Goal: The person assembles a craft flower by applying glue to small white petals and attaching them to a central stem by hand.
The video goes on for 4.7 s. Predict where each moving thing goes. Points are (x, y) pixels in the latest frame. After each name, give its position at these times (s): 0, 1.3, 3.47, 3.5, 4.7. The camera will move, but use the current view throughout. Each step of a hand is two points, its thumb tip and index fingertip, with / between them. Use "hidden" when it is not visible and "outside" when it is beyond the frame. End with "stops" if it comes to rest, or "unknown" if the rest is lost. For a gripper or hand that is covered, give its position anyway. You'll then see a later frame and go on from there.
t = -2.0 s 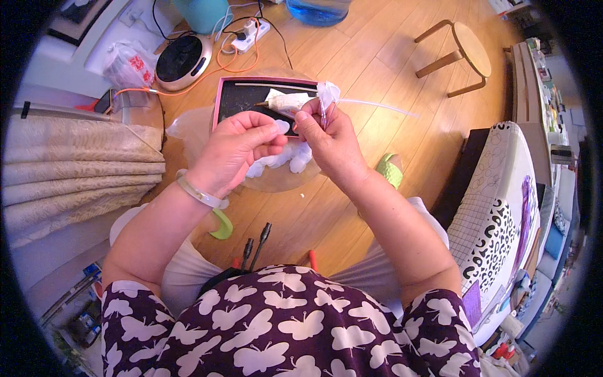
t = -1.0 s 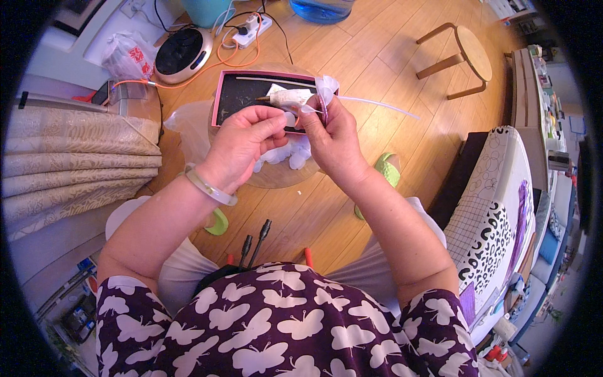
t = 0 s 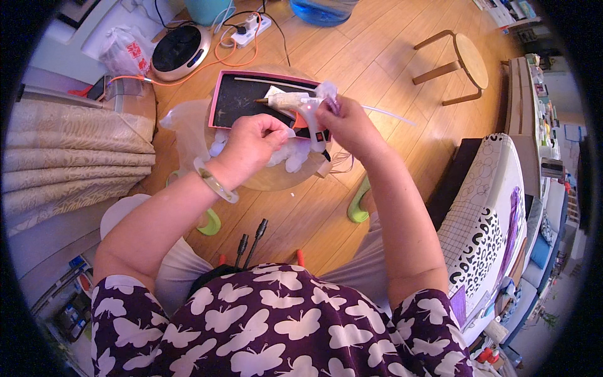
small white petal: (289, 133) hidden (245, 100) (245, 100) (253, 101)
left hand: (287, 133)/(287, 134) (308, 154)/(304, 154) (241, 101)/(241, 100) (241, 101)/(241, 100) (250, 102)/(249, 103)

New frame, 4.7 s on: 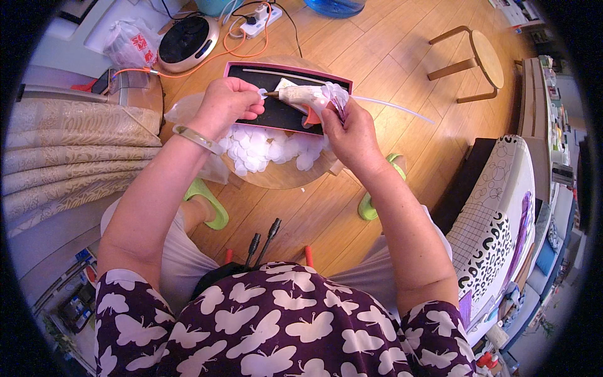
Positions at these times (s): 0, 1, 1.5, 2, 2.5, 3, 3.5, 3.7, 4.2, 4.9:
small white petal: (262, 93) (260, 94) (262, 91) (262, 98) (255, 95) (258, 94) (286, 114) (300, 125) (299, 122) (299, 119)
bunch of purple stems with white petals: (337, 100) (337, 99) (336, 99) (336, 100) (336, 99) (335, 99) (354, 106) (358, 109) (352, 108) (357, 103)
left hand: (259, 95)/(258, 95) (258, 94)/(254, 95) (257, 91)/(256, 91) (258, 98)/(256, 97) (251, 97)/(251, 92) (257, 93)/(256, 89) (281, 113)/(281, 109) (295, 127)/(295, 120) (294, 126)/(294, 118) (295, 121)/(295, 115)
right hand: (324, 110)/(329, 108) (325, 111)/(329, 107) (325, 111)/(331, 108) (324, 110)/(330, 109) (325, 110)/(331, 109) (323, 110)/(331, 109) (325, 124)/(328, 130) (320, 132)/(322, 137) (316, 131)/(319, 139) (323, 122)/(324, 129)

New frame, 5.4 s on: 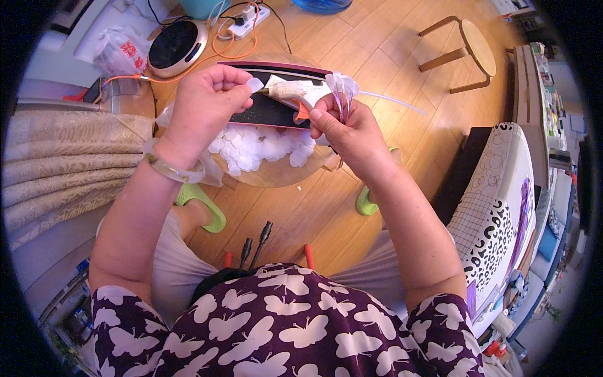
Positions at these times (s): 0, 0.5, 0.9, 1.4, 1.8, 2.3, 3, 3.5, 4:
small white petal: (254, 85) (247, 93) (250, 90) (249, 89) (247, 92) (275, 107) (290, 115) stops
left hand: (248, 85)/(249, 79) (246, 93)/(243, 92) (246, 91)/(246, 88) (247, 90)/(248, 87) (247, 93)/(246, 90) (268, 105)/(269, 100) (284, 118)/(286, 110) stops

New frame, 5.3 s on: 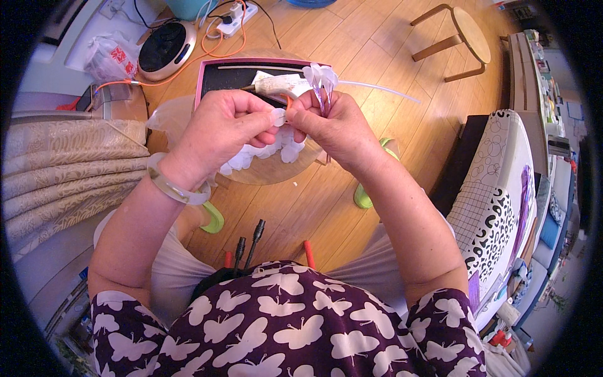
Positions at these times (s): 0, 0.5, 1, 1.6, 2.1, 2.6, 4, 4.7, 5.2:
small white petal: (278, 117) (280, 117) (278, 116) (278, 115) (276, 115) (280, 112) (281, 102) (280, 102) hidden
bunch of purple stems with white petals: (322, 87) (320, 88) (320, 88) (324, 90) (326, 91) (334, 84) (334, 82) (333, 83) (326, 84)
left hand: (274, 114)/(276, 121) (277, 117)/(277, 122) (275, 114)/(273, 124) (276, 109)/(272, 114) (274, 110)/(271, 115) (273, 113)/(272, 117) (276, 108)/(275, 106) (277, 111)/(276, 109) (275, 112)/(273, 111)
right hand: (289, 113)/(293, 122) (290, 117)/(295, 124) (291, 114)/(289, 118) (283, 122)/(287, 114) (286, 120)/(286, 115) (292, 108)/(293, 110) (296, 98)/(288, 106) (289, 104)/(289, 110) (285, 105)/(287, 117)

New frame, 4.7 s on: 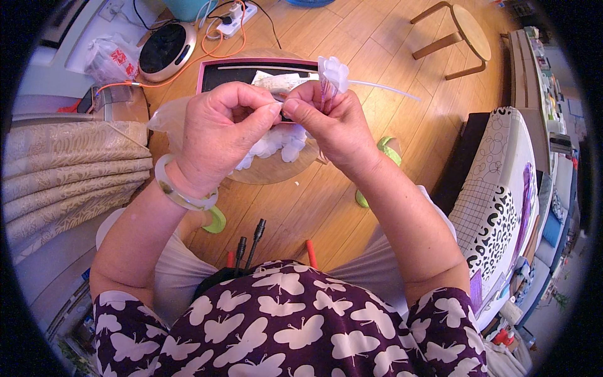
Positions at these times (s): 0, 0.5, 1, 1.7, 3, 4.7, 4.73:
small white petal: (278, 102) hidden hidden hidden (275, 101) (258, 101) (258, 101)
bunch of purple stems with white petals: (331, 81) (324, 82) (323, 82) (326, 83) (330, 81) (317, 83) (317, 83)
right hand: (287, 103)/(287, 109) (283, 104)/(285, 116) (285, 102)/(285, 114) (299, 88)/(294, 104) (287, 101)/(285, 106) stops

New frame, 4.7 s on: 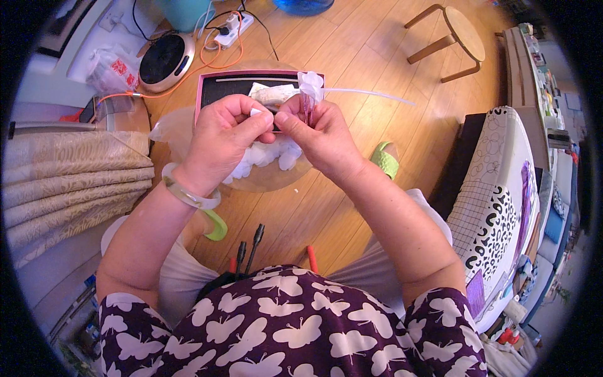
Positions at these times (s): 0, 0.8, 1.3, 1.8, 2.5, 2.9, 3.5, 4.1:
bunch of purple stems with white petals: (310, 93) (318, 110) (326, 117) (322, 119) (319, 127) (319, 126) (316, 119) (325, 106)
left hand: (267, 114)/(267, 117) (307, 113)/(313, 93) (303, 104)/(316, 91) (312, 110)/(321, 98) (308, 123)/(324, 87) (307, 117)/(317, 86) (301, 107)/(306, 86) (292, 114)/(293, 85)
right hand: (280, 114)/(279, 124) (295, 138)/(298, 155) (313, 124)/(296, 157) (306, 126)/(292, 158) (314, 147)/(285, 165) (311, 149)/(286, 169) (299, 135)/(293, 155) (299, 128)/(300, 122)

